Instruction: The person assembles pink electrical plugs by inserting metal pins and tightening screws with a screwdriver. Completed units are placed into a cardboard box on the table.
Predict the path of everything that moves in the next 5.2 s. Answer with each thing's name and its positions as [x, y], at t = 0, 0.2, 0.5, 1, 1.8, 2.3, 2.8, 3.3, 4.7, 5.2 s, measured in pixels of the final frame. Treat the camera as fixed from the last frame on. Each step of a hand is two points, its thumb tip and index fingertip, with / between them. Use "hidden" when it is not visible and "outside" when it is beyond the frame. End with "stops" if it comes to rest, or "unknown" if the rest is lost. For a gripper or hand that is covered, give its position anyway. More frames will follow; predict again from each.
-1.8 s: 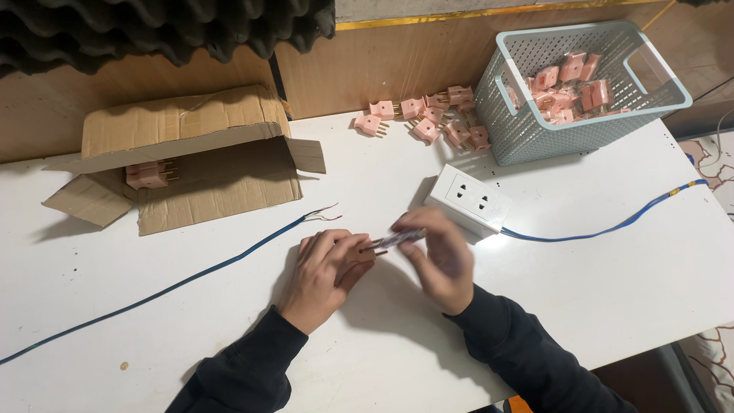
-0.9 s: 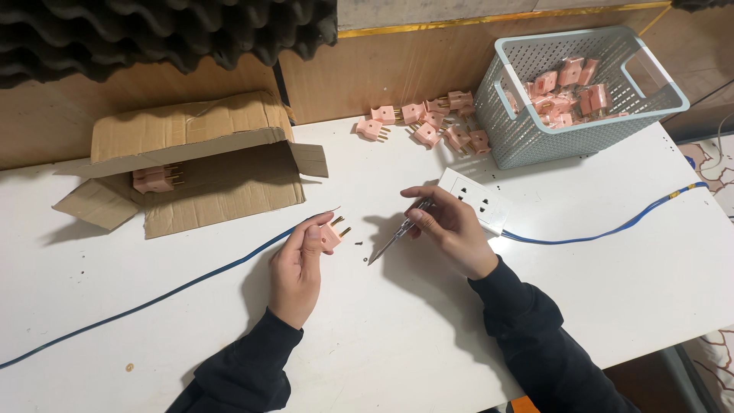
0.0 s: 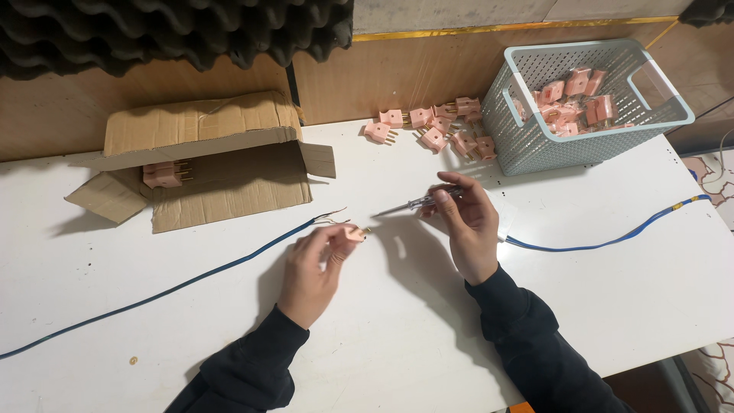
clear-handled screwdriver: [417, 203] [421, 200] [424, 199] [429, 205] [390, 266] [384, 266] [396, 263] [418, 246] [438, 223] [450, 230]
pink plug body with metal pins: [354, 235] [376, 257] [363, 261] [362, 262] [362, 263] [359, 265] [366, 263] [369, 262] [374, 269] [374, 274]
pink plug cover: [353, 235] [374, 257] [360, 261] [359, 260] [363, 261] [362, 261] [368, 260] [376, 256] [387, 226] [387, 226]
left hand: [353, 242]/[352, 224] [381, 267]/[377, 241] [374, 269]/[361, 253] [362, 272]/[354, 258] [357, 274]/[361, 243] [357, 267]/[364, 242] [366, 275]/[367, 240] [379, 289]/[369, 241] [370, 279]/[370, 259] [383, 286]/[367, 254]
right hand: [440, 194]/[439, 175] [450, 192]/[449, 173] [452, 191]/[452, 172] [455, 192]/[457, 170] [358, 274]/[373, 251] [357, 269]/[375, 258] [364, 266]/[371, 253] [385, 240]/[377, 240] [425, 218]/[418, 190] [437, 223]/[437, 196]

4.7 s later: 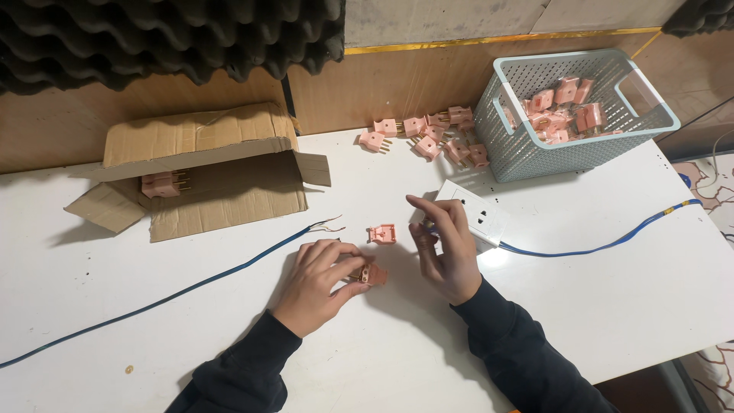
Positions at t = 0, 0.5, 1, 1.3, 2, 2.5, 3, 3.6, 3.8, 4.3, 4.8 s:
clear-handled screwdriver: [431, 228] [443, 235] [426, 233] [405, 250] [382, 267] [386, 260] [390, 261] [387, 259] [384, 265] [354, 261] [350, 274]
pink plug body with metal pins: [370, 275] [370, 280] [357, 283] [356, 283] [354, 283] [355, 283] [356, 286] [357, 275] [354, 274] [348, 273] [349, 282]
left hand: [367, 285]/[366, 266] [379, 292]/[363, 261] [369, 298]/[366, 253] [366, 298]/[357, 257] [365, 293]/[350, 279] [367, 291]/[354, 277] [363, 294]/[355, 279] [369, 279]/[351, 272] [365, 279]/[345, 271] [360, 273]/[347, 273] [367, 285]/[347, 287]
right hand: [419, 224]/[411, 197] [431, 229]/[430, 202] [429, 235]/[426, 212] [414, 251]/[406, 234] [384, 277]/[389, 235] [395, 259]/[390, 234] [399, 258]/[396, 236] [401, 268]/[393, 237] [388, 275]/[381, 265] [363, 265]/[357, 255] [356, 282]/[346, 264]

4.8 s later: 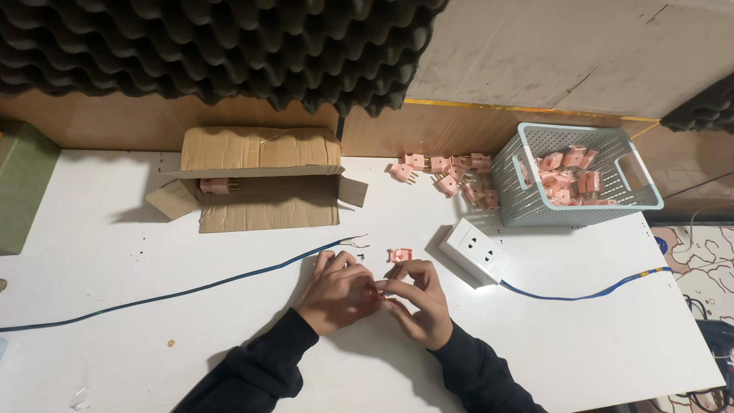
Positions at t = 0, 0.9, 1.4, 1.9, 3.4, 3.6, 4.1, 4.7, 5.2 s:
clear-handled screwdriver: [381, 291] [404, 288] [408, 286] [406, 282] [409, 273] [408, 273] stops
left hand: [385, 300]/[366, 299] [385, 299]/[370, 293] [382, 303]/[375, 293] [383, 304]/[377, 290] [387, 305]/[376, 284] stops
right hand: [385, 299]/[379, 282] [404, 291]/[400, 280] [418, 284]/[407, 268] [409, 288]/[404, 269] [409, 277]/[425, 261] [409, 276]/[426, 261] [410, 278]/[412, 257] stops

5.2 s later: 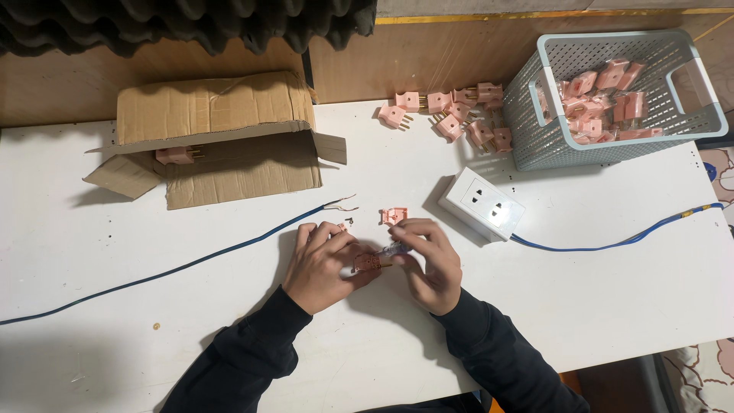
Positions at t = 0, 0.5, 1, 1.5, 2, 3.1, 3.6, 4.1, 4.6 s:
right hand: [398, 254]/[397, 229] [407, 252]/[399, 229] [405, 250]/[396, 224] [401, 251]/[394, 223] [401, 246]/[406, 218] [389, 262]/[398, 241] [388, 263]/[398, 243] [385, 266]/[396, 246] [399, 260]/[393, 234]

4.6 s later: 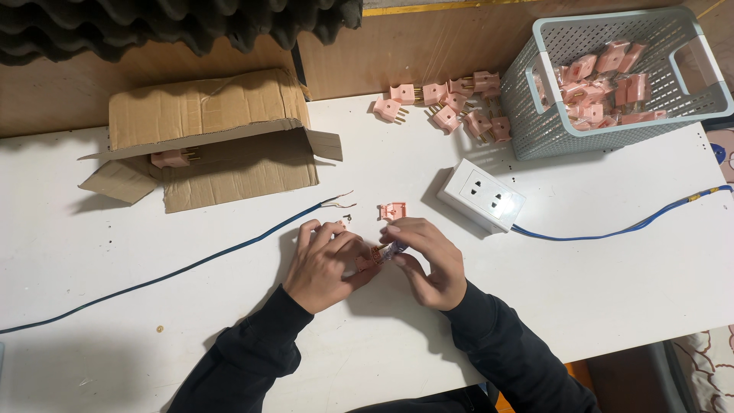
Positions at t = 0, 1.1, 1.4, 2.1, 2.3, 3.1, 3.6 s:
clear-handled screwdriver: [390, 250] [401, 191] [394, 200] stops
blue cable with stripped ends: [183, 268] [153, 302] [151, 325] [165, 334] [164, 334] [174, 329] [173, 332]
left hand: [379, 266]/[367, 257] [327, 207]/[322, 212] [329, 223]/[330, 231] [352, 257]/[352, 256] stops
right hand: [396, 256]/[388, 230] [421, 205]/[418, 199] [402, 207]/[401, 201] [366, 253]/[363, 248] [367, 254]/[367, 250] stops

